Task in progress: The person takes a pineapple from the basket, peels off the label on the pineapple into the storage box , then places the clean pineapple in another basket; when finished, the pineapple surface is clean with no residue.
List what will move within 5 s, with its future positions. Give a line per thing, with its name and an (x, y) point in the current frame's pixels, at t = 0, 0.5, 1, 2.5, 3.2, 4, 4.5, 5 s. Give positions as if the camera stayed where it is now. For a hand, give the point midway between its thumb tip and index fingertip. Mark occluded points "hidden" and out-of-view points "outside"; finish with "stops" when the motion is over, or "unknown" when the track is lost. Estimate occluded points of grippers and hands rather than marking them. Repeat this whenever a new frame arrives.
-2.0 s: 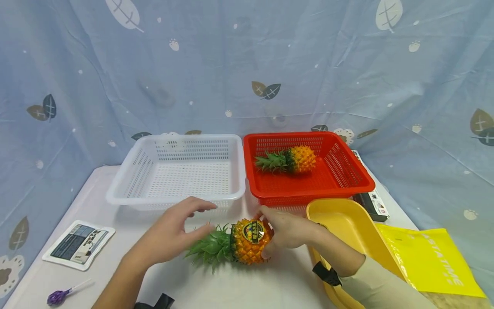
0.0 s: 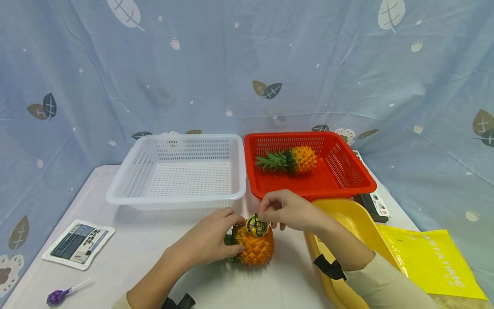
round black and yellow label: (257, 226) (295, 217) (329, 219) (339, 232) stops
right hand: (263, 219) (301, 211) (336, 214) (344, 229) (319, 213) (275, 212) (258, 232) (256, 241)

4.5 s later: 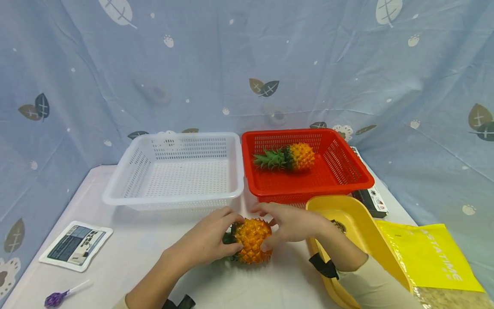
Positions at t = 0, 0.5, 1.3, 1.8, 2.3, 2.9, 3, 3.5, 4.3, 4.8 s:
pineapple with green crown: (246, 241) (245, 239) (253, 228) (271, 203) (294, 167) (301, 161) (299, 163) (300, 172) (299, 176) (299, 176)
left hand: (243, 237) (243, 236) (233, 221) (199, 204) (155, 193) (113, 189) (108, 189) (105, 193) (109, 192) (109, 191)
right hand: (256, 230) (255, 239) (271, 224) (294, 197) (315, 164) (321, 158) (320, 160) (317, 170) stops

